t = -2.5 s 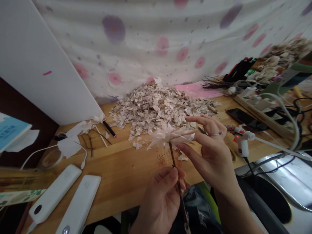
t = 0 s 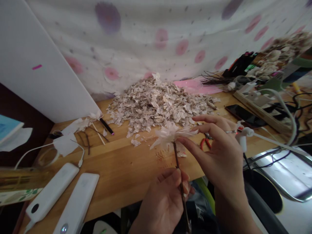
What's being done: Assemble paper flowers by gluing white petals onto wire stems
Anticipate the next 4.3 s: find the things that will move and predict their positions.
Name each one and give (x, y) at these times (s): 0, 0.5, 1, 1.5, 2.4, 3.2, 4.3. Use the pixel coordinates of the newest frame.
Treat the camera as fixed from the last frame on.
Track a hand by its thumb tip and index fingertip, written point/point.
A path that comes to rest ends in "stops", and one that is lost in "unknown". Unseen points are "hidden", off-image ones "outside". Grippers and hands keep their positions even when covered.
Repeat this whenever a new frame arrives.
white paper flower with pink center on a stem: (174, 140) (174, 140) (175, 138) (172, 138) (176, 139) (169, 137) (160, 145)
left hand: (180, 170)/(182, 180) (183, 171)/(185, 182) (178, 168)/(182, 180) (175, 168)/(180, 178) (177, 172)/(184, 183) (172, 165)/(177, 171) (160, 153)/(163, 157)
right hand: (179, 134)/(192, 136) (179, 134)/(194, 129) (188, 134)/(195, 134) (210, 179)/(182, 142) (205, 173)/(180, 141) (198, 153)/(205, 155) (174, 152)/(175, 164)

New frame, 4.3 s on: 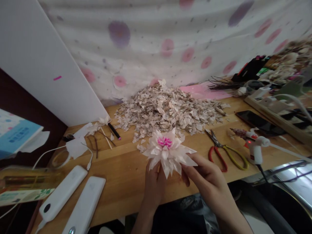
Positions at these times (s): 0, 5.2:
white paper flower with pink center on a stem: (166, 152) (168, 140)
white and red hot glue gun: (252, 141) (247, 191)
left hand: (166, 161)/(169, 165) (177, 168)/(193, 177)
right hand: (180, 161)/(181, 175) (218, 197)/(221, 196)

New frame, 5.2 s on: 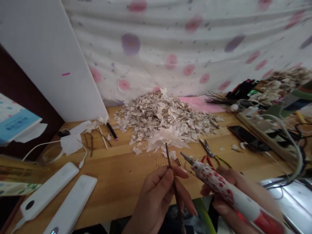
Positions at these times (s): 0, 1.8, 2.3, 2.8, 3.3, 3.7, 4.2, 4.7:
white paper flower with pink center on a stem: (166, 142) (144, 148) (142, 151) (148, 139) (161, 146) (159, 146) (161, 145) (162, 145)
white and red hot glue gun: (232, 194) hidden hidden (216, 185) (200, 181) (196, 181) stops
left hand: (173, 168)/(186, 176) (141, 155)/(147, 153) (149, 161)/(151, 150) (159, 156)/(164, 162) (163, 168)/(172, 176) (161, 168)/(169, 175) (163, 169)/(171, 175) (164, 169)/(172, 175)

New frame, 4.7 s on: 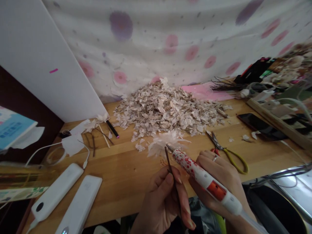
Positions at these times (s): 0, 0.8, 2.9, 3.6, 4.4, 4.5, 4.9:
white paper flower with pink center on a stem: (165, 144) (166, 145) (59, 156) (44, 163) (106, 146) (110, 146) (128, 140)
white and red hot glue gun: (206, 180) (207, 180) hidden hidden (259, 147) stops
white paper petal: hidden hidden hidden hidden (136, 161) (143, 163) (169, 165)
left hand: (170, 171)/(180, 181) (169, 171)/(180, 180) (81, 164)/(86, 161) (64, 175)/(76, 170) (135, 162)/(127, 169) (143, 161)/(133, 168) (167, 161)/(148, 171)
right hand: (190, 170)/(201, 180) (190, 172)/(203, 181) (150, 142)/(146, 141) (108, 137)/(110, 133) (150, 165)/(142, 170) (159, 165)/(150, 171) (171, 171)/(170, 171)

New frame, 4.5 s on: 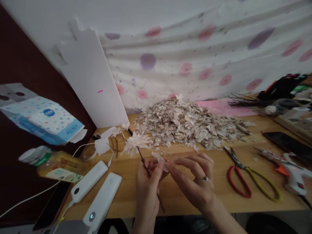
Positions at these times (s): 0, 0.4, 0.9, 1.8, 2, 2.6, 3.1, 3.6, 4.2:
white paper flower with pink center on a stem: (137, 145) (150, 142) (167, 142) (175, 157) (177, 158) (179, 158) (178, 159) (180, 161) (178, 158)
white paper petal: (160, 161) (182, 166) (211, 168) (207, 175) (200, 170) (193, 163) (191, 163) (192, 162) hidden
left hand: (161, 159)/(152, 166) (181, 162)/(164, 169) (173, 157)/(173, 176) (184, 185)/(197, 209) (188, 186)/(201, 210) (198, 185)/(205, 209) (194, 186)/(203, 211) (196, 188)/(204, 214) (181, 184)/(193, 208)
right hand: (173, 165)/(167, 168) (184, 170)/(183, 172) (201, 168)/(200, 168) (196, 167)/(201, 170) (192, 161)/(193, 163) (188, 155)/(188, 157) (187, 156)/(191, 160) (191, 159)/(200, 166) (215, 190)/(184, 165)

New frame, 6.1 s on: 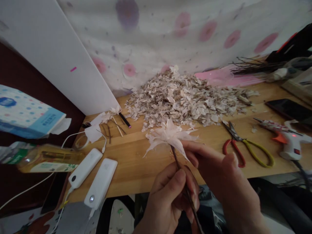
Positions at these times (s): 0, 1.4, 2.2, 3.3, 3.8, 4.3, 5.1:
white paper flower with pink center on a stem: (170, 140) (151, 131) (153, 130) (138, 136) hidden hidden (123, 145)
left hand: (182, 167)/(191, 189) (154, 154)/(162, 166) (157, 151)/(163, 167) (155, 143)/(153, 159) unknown
right hand: (228, 159)/(176, 143) (243, 157)/(253, 171) (200, 169)/(195, 149) (175, 153)/(185, 128) (173, 155)/(183, 126) (181, 152)/(179, 138) (176, 176)/(161, 152)

